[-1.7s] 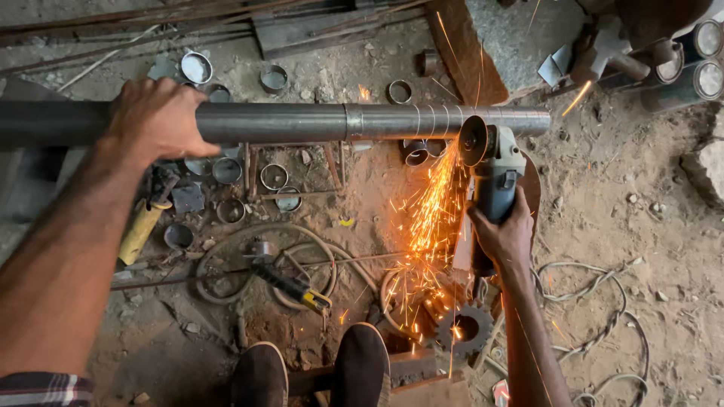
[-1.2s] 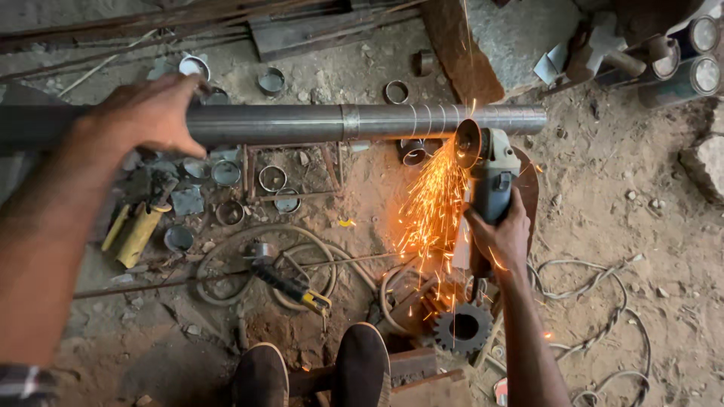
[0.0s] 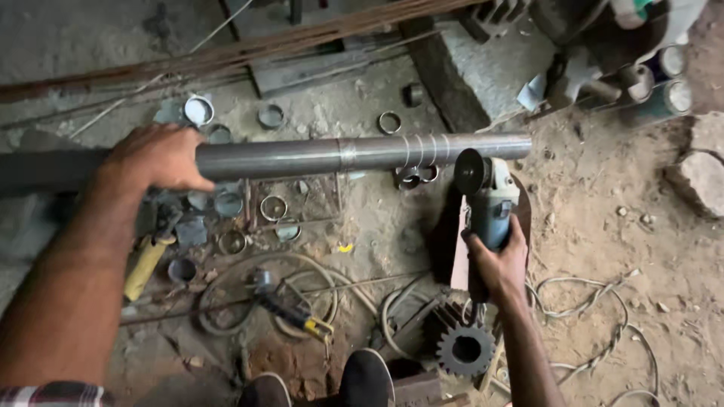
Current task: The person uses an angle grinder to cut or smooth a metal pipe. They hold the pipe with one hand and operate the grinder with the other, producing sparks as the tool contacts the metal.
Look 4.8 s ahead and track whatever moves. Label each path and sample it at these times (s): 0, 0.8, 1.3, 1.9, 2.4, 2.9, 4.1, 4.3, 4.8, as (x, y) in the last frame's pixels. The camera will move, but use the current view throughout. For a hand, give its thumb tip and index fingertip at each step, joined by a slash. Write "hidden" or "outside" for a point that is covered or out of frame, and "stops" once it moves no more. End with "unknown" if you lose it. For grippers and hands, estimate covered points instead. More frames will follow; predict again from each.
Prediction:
long dark steel pipe: (269, 158) (279, 162) (271, 163) (255, 178) (264, 171) (253, 169) (265, 161) stops
blue and silver angle grinder: (490, 210) (485, 207) (505, 228) (504, 254) (529, 215) (515, 226) (509, 203) (502, 201) (492, 207)
left hand: (207, 194)/(201, 156) (237, 210)/(231, 173) (202, 193)/(196, 150) (196, 208)/(191, 165) (205, 199)/(202, 154) (206, 198)/(207, 156) (214, 198)/(204, 149) (210, 195)/(202, 159) (207, 198)/(202, 169)
right hand: (466, 236)/(490, 218) (464, 234)/(500, 208) (482, 253)/(509, 233) (487, 284)/(527, 261) (500, 237)/(529, 217) (487, 255)/(512, 228) (489, 232)/(522, 203) (481, 233)/(528, 205) (471, 237)/(516, 211)

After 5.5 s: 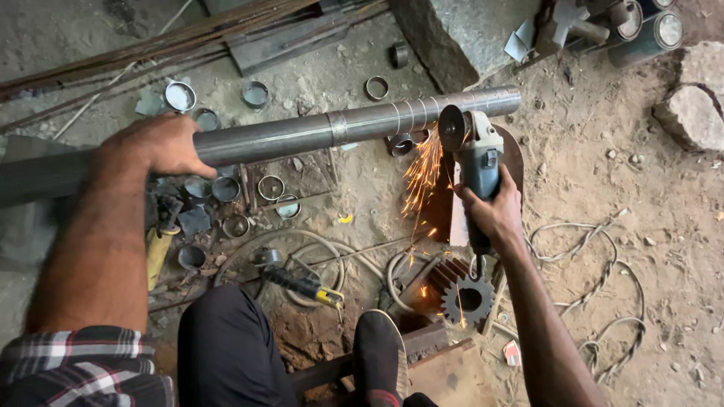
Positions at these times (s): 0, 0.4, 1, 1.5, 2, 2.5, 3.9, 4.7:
blue and silver angle grinder: (478, 162) (479, 161) (481, 156) (481, 155) (481, 154) (532, 144) (615, 199) (575, 163)
left hand: (210, 181)/(197, 151) (209, 181)/(197, 154) (211, 182)/(193, 148) (216, 179)/(195, 142) (215, 174)/(193, 136) unknown
right hand: (460, 192)/(487, 172) (458, 189)/(488, 169) (461, 187)/(486, 165) (460, 185)/(490, 161) (462, 183)/(486, 159) (509, 156)/(522, 144) (605, 177)/(595, 184) (537, 194)/(566, 172)

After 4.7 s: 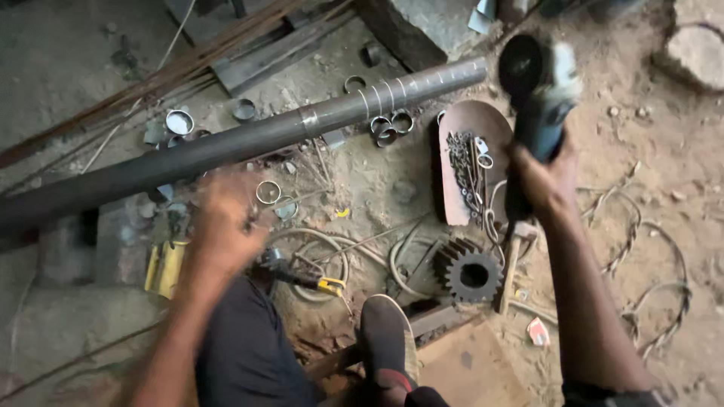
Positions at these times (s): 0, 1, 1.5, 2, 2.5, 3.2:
blue and silver angle grinder: (542, 113) (469, 128) (469, 127) (469, 125) stops
left hand: (267, 215)/(262, 178) (209, 186)/(189, 144) (206, 189)/(180, 164) (209, 187)/(184, 159) (204, 186)/(188, 167) (208, 184)/(181, 152)
right hand: (509, 150)/(538, 125) (456, 162)/(491, 132) (456, 158)/(487, 127) (456, 156)/(484, 124) (456, 152)/(488, 110) (456, 152)/(480, 114)

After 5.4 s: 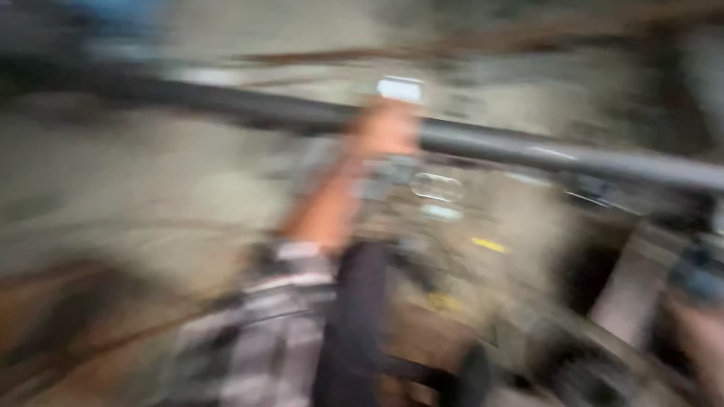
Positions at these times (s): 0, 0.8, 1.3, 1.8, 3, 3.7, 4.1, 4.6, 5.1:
long dark steel pipe: (441, 136) (463, 142) (460, 142) (458, 141) (454, 140) stops
blue and silver angle grinder: (699, 266) (708, 251) (714, 249) (716, 245) (714, 245) (707, 247) (704, 242) (708, 245) (710, 247)
left hand: (415, 151)/(418, 109) (402, 158)/(400, 130) (403, 160)/(410, 118) (400, 160)/(395, 124) (403, 159)/(400, 120) stops
right hand: (674, 286)/outside (669, 276)/(715, 271) (670, 273)/outside (670, 271)/outside (668, 271)/outside (660, 268)/outside (660, 265)/(718, 253) (662, 267)/outside (666, 273)/outside

